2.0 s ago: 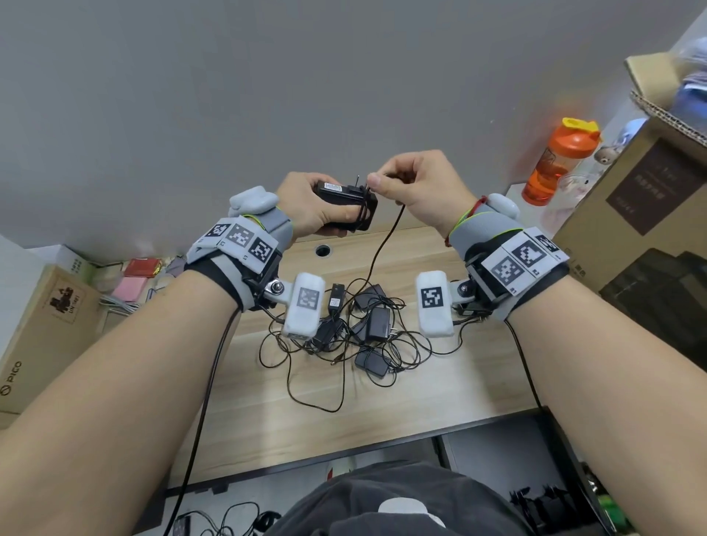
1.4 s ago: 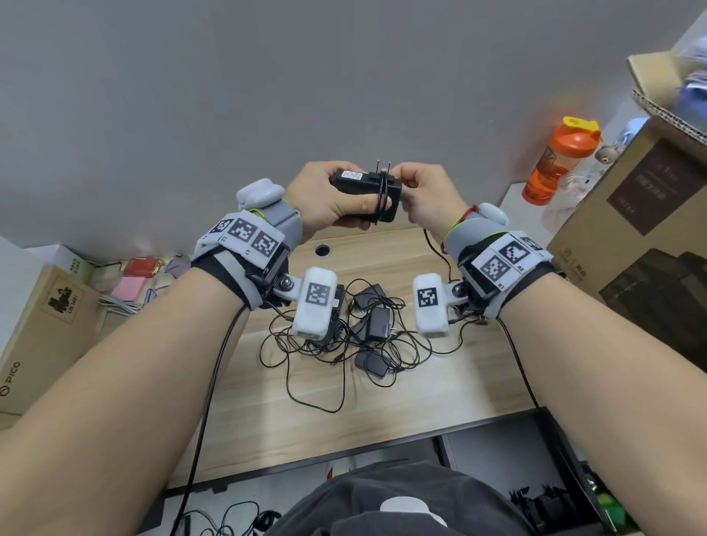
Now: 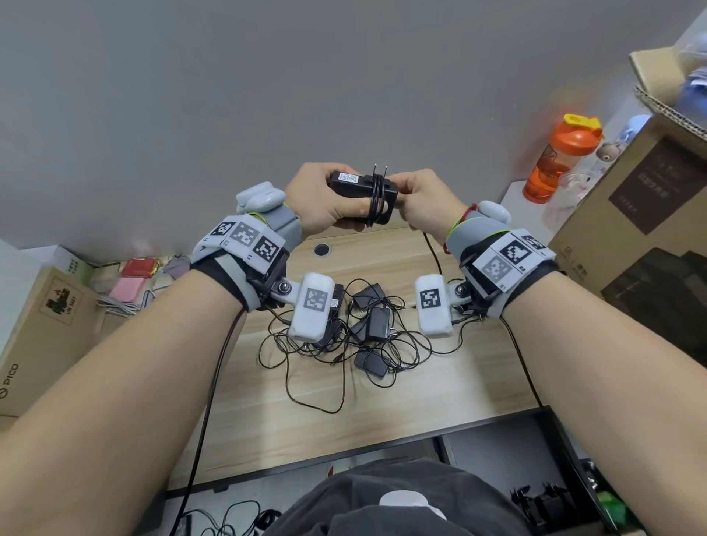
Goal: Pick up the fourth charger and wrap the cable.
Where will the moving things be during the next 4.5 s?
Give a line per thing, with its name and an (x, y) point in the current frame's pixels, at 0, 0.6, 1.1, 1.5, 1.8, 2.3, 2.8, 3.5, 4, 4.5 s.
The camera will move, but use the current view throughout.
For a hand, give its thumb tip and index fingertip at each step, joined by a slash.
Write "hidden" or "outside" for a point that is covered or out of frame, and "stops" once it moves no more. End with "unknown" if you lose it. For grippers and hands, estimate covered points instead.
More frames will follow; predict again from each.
black charger with cable: (366, 196) (336, 187) (347, 212) (367, 201) (362, 174) (328, 175) (336, 197) (355, 194) (361, 194) (350, 196)
left hand: (379, 208)/(366, 194) (356, 190)/(336, 184) (356, 225)/(345, 210) (381, 213)/(370, 199) (383, 177)/(369, 173) (348, 173)/(329, 172) (354, 203)/(328, 187) (352, 192)/(356, 195) (359, 193)/(360, 196) (351, 167)/(356, 188)
right hand: (386, 194)/(374, 203) (353, 210)/(353, 227) (368, 174)/(371, 188) (386, 164)/(385, 184) (375, 189)/(376, 213) (353, 216)/(347, 232) (356, 194)/(353, 194) (357, 204)/(369, 208) (373, 188)/(383, 175) (376, 183)/(373, 173)

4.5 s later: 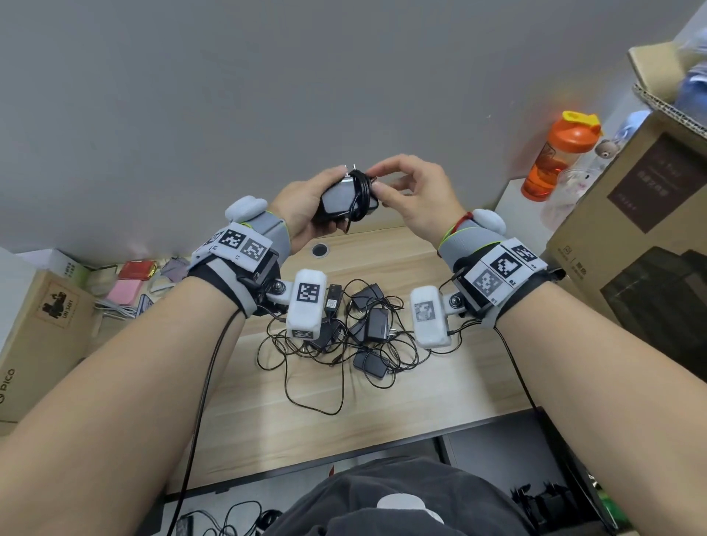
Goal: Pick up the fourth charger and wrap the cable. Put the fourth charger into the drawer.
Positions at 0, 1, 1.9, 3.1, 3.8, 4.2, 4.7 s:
black charger with cable: (346, 198) (354, 214) (355, 204) (353, 228) (372, 250) (410, 278) (499, 370)
left hand: (346, 169)/(351, 190) (367, 205)/(361, 206) (362, 224)/(358, 204) (376, 262)/(356, 235) (387, 275)/(387, 257) (414, 299)/(404, 281) (472, 379)/(457, 351)
right hand: (371, 184)/(368, 174) (379, 180)/(385, 182) (383, 164)/(392, 169) (363, 196)/(374, 210) (390, 236)/(380, 247) (410, 276)/(409, 276) (483, 357)/(481, 353)

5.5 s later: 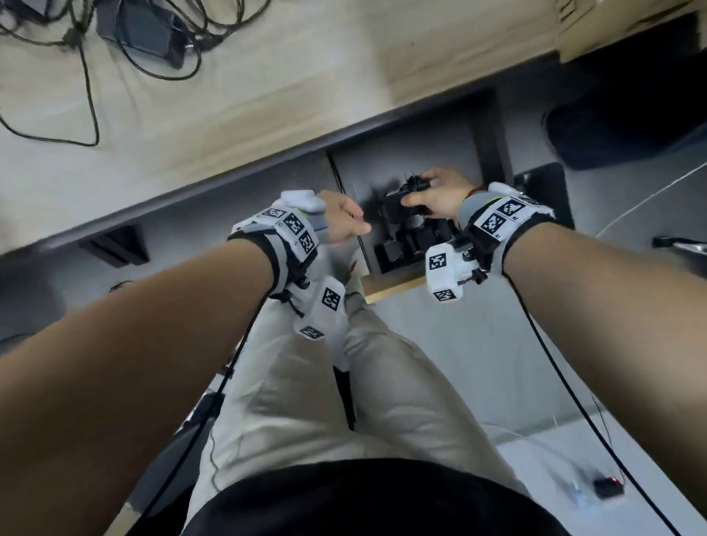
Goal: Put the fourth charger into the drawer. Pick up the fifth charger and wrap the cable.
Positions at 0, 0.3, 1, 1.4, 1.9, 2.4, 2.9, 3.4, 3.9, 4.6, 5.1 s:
black charger with cable: (404, 202) (391, 205) (386, 216) (386, 213) (371, 209) (353, 204) (353, 204) (353, 204) (353, 204) hidden hidden
left hand: (373, 226)/(363, 218) (366, 226)/(362, 223) (363, 224)/(363, 223) (369, 209)/(371, 209) (295, 107)/(290, 112) (57, 46)/(38, 47) outside outside outside unknown
right hand: (399, 200)/(417, 178) (392, 208)/(405, 185) (387, 218)/(404, 211) (390, 201)/(402, 209) (331, 93)/(337, 99) (90, 12)/(93, 20) outside outside outside unknown

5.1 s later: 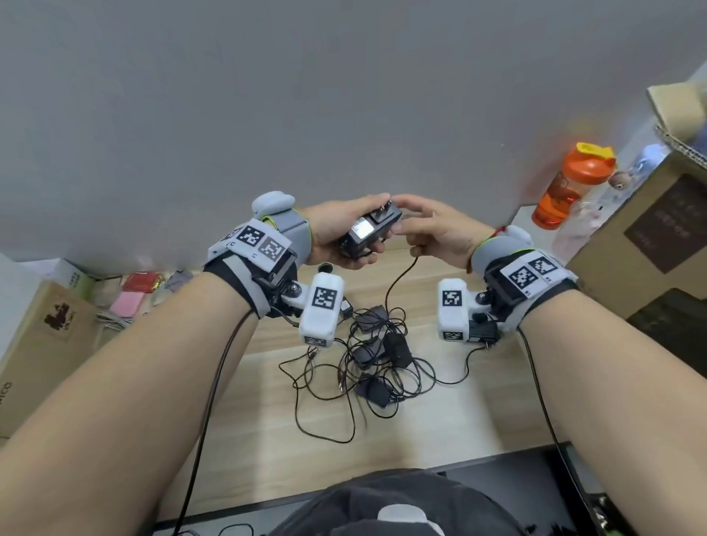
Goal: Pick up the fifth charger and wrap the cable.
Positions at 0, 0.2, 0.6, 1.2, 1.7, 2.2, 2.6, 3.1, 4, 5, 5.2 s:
black charger with cable: (370, 229) (371, 223) (372, 209) (350, 204) (350, 230) (368, 226) (355, 201) (344, 205) (374, 213) (360, 223) (365, 219)
left hand: (388, 195)/(388, 231) (386, 187)/(386, 218) (389, 197)/(379, 204) (370, 185)/(355, 195) (375, 229)/(352, 223) (386, 229)/(370, 218) (377, 203)/(356, 197) (368, 206)/(339, 201) (394, 220)/(367, 212) (386, 229)/(349, 218) (387, 227)/(353, 214)
right hand: (389, 232)/(381, 208) (390, 221)/(384, 212) (392, 198)/(396, 220) (381, 213)/(375, 232) (375, 195)/(388, 209) (385, 193)/(389, 215) (369, 223)/(362, 241) (365, 228)/(362, 242) (389, 207)/(393, 228) (384, 172)/(383, 189) (388, 177)/(389, 196)

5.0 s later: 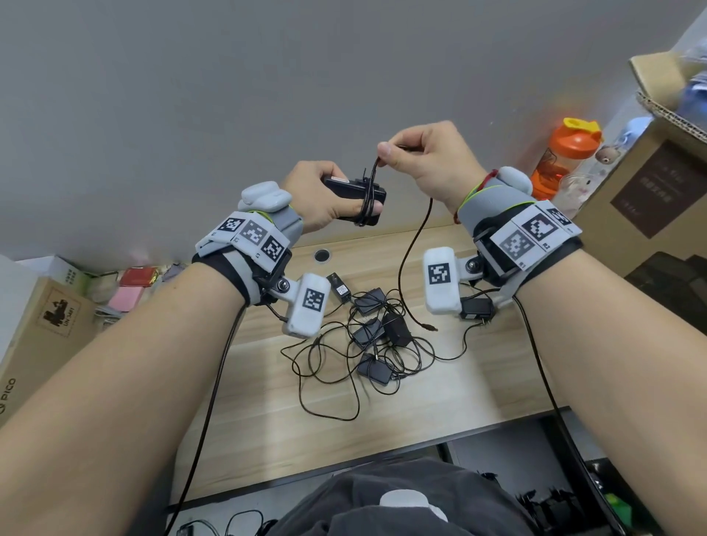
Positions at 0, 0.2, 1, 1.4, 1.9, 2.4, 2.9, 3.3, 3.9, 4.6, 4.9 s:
black charger with cable: (356, 199) (361, 194) (337, 187) (354, 208) (368, 191) (331, 152) (337, 195) (345, 196) (342, 189) (355, 184) (358, 183)
left hand: (381, 203)/(345, 195) (382, 201)/(348, 190) (368, 183)/(327, 183) (376, 218)/(342, 204) (389, 198)/(356, 189) (356, 142)/(325, 151) (356, 198)/(326, 191) (358, 196)/(353, 185) (354, 201)/(344, 180) (372, 208)/(348, 172) (375, 209)/(356, 177)
right hand: (377, 146)/(377, 164) (382, 152)/(383, 171) (355, 203)/(355, 218) (371, 172)/(374, 183) (385, 176)/(387, 197) (356, 207)/(345, 222) (348, 195)/(360, 207) (360, 180)/(367, 189) (355, 190)/(355, 214) (364, 191)/(385, 191) (369, 183)/(384, 170)

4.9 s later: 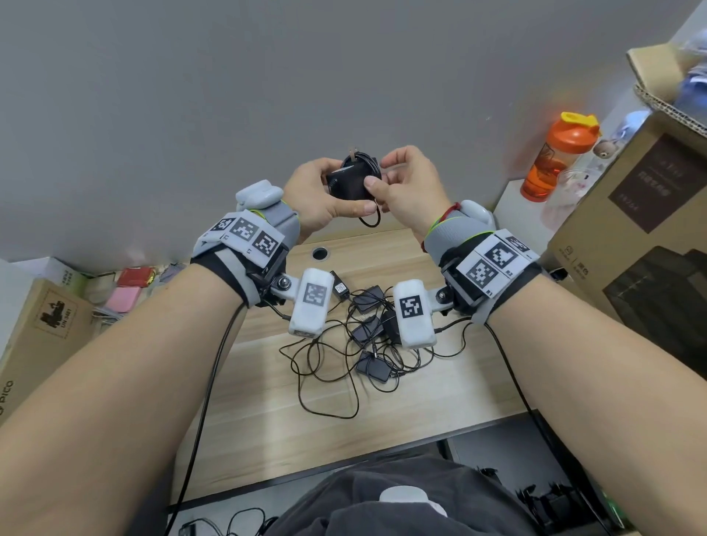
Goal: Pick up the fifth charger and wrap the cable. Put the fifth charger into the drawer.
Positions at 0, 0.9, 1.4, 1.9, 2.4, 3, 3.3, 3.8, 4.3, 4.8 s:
black charger with cable: (353, 180) (360, 186) (350, 190) (360, 202) (364, 209) (375, 198) (384, 219) (411, 266) (511, 338) (533, 430)
left hand: (371, 207)/(352, 174) (377, 189)/(371, 185) (362, 162)/(357, 181) (372, 184)/(370, 193) (379, 190)/(373, 202) (388, 177)/(384, 190) (396, 200)/(392, 213) (411, 232)/(412, 257) (503, 348)/(488, 319) (532, 449)/(509, 413)
right hand: (365, 180)/(380, 167) (376, 178)/(380, 167) (369, 187)/(372, 172) (398, 170)/(401, 165) (387, 175)/(392, 171) (427, 196)/(411, 182) (405, 191)/(389, 205) (424, 247)/(414, 259) (511, 329)/(503, 328) (531, 428)/(525, 417)

